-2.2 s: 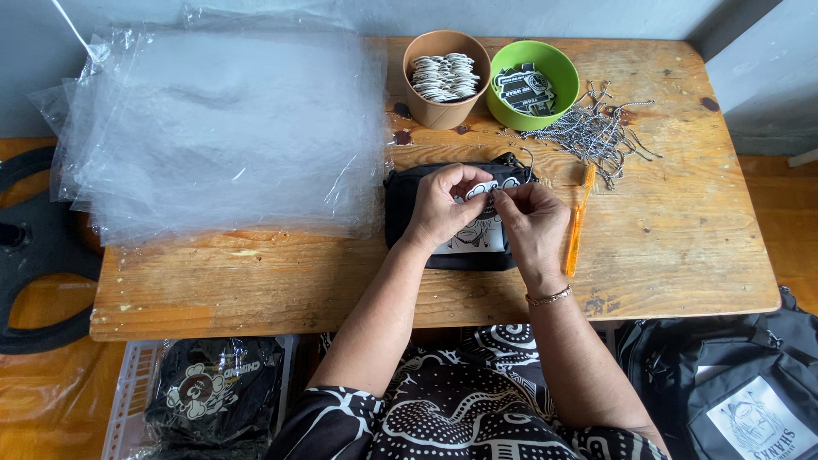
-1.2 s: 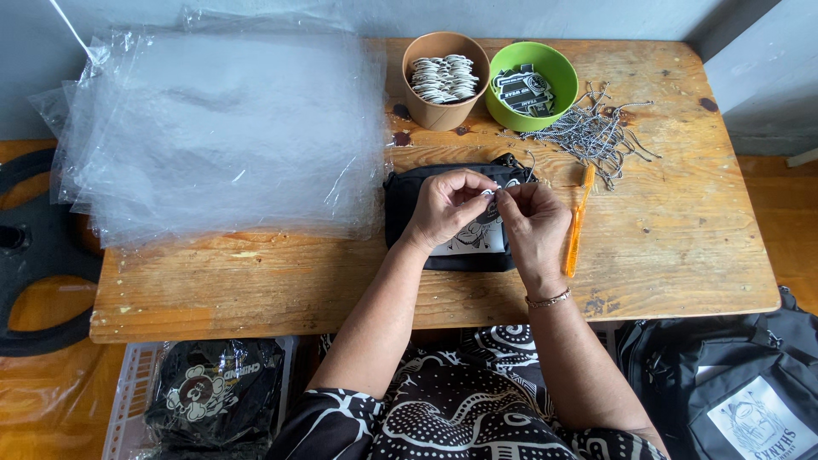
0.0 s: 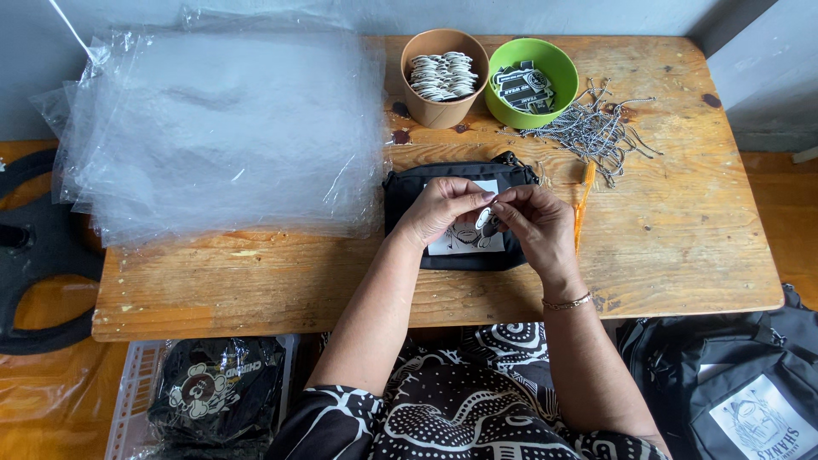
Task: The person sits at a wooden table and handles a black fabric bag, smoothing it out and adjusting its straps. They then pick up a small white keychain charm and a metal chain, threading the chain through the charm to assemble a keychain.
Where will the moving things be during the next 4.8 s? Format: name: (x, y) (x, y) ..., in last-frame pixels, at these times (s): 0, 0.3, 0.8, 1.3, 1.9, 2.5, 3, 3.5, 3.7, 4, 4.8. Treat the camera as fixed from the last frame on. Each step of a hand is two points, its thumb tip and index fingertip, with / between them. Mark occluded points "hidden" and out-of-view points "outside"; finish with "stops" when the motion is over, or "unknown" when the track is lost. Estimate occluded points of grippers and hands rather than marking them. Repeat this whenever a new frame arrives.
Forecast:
brown and white skull-and-crossbones charm: (487, 220) (488, 220) (482, 213) (484, 221) (488, 223) (493, 217) (502, 220) (502, 218) (503, 219) (513, 225) (508, 231)
thin metal ball chain: (496, 199) (497, 200) (483, 190) (487, 210) (502, 201) (505, 193) (511, 191) (515, 188) (523, 193) (526, 196) (525, 199)
left hand: (491, 198)/(492, 197) (495, 202)/(495, 200) (474, 169)/(479, 179) (475, 175)/(472, 179) (482, 181)/(477, 183) (479, 171)/(480, 175) (508, 174)/(505, 175) (507, 161)/(516, 168) (501, 164)/(508, 160) (510, 167)/(510, 145) (510, 179)/(513, 172)
right hand: (491, 204)/(497, 197) (495, 206)/(501, 199) (484, 209)/(489, 201) (491, 218)/(489, 214) (513, 201)/(516, 197) (512, 201)/(511, 200) (504, 187)/(502, 189) (514, 190)/(517, 195) (512, 190)/(516, 195) (522, 199)/(526, 209) (516, 200)/(516, 207)

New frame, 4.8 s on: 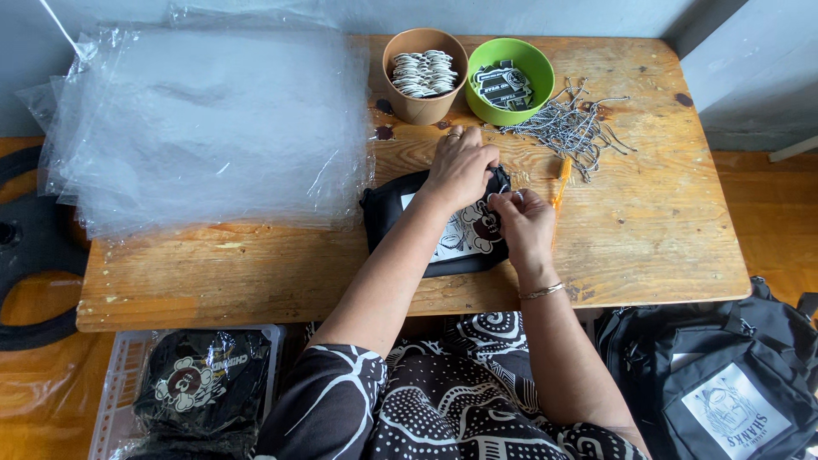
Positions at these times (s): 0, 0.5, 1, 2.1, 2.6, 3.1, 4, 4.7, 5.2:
left hand: (489, 174)/(491, 167) (487, 170)/(488, 170) (487, 177)/(485, 170) (486, 180)/(489, 189) (492, 185)/(492, 187) (492, 181)/(492, 184) (461, 178)/(466, 177) (465, 175)/(477, 172) (473, 166)/(480, 158)

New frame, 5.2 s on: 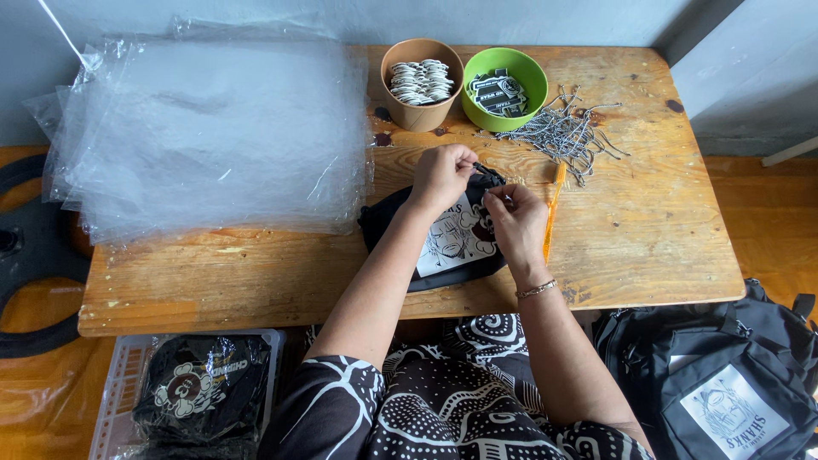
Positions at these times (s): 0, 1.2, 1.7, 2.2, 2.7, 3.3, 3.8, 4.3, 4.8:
thin metal ball chain: (492, 192) (487, 173) stops
right hand: (487, 196)/(487, 195) (482, 176)/(484, 174) (484, 181)/(484, 179) (481, 177)/(487, 178) (481, 181)/(489, 181) (486, 179)/(492, 180) (486, 183)/(493, 181) (487, 180)/(492, 180) (486, 178)/(491, 174)

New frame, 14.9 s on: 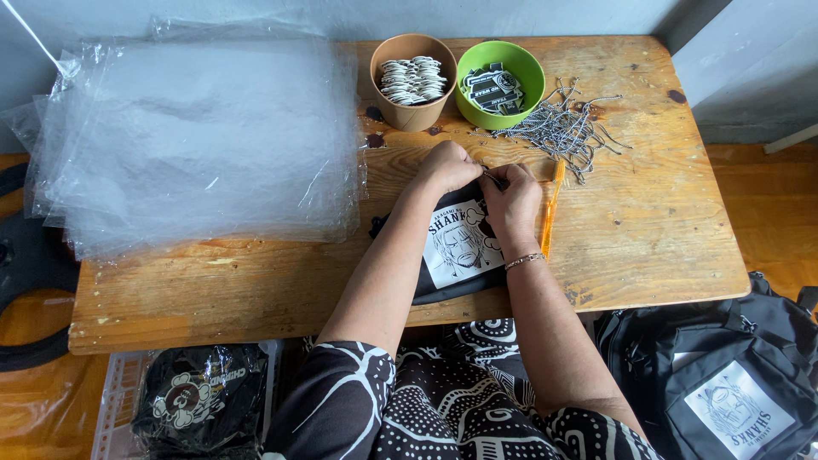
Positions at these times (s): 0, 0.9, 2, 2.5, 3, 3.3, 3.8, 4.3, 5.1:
brown and white skull-and-crossbones charm: (489, 226) (495, 221) (495, 220) (495, 219) (496, 217) (491, 216) (492, 217) (491, 213) (491, 209)
left hand: (478, 170)/(474, 176) (477, 167)/(475, 171) (495, 168)/(489, 170) (489, 176)/(487, 177) (483, 165)/(483, 158) (485, 166)/(487, 159) (476, 160)/(474, 143) (481, 164)/(482, 145) (488, 176)/(492, 168)
right hand: (480, 174)/(488, 174) (516, 168)/(516, 171) (490, 178)/(484, 186) (495, 171)/(493, 184) (503, 177)/(499, 170) (492, 173)/(487, 177) (490, 191)/(493, 189) (489, 176)/(501, 161) (485, 177)/(490, 170)

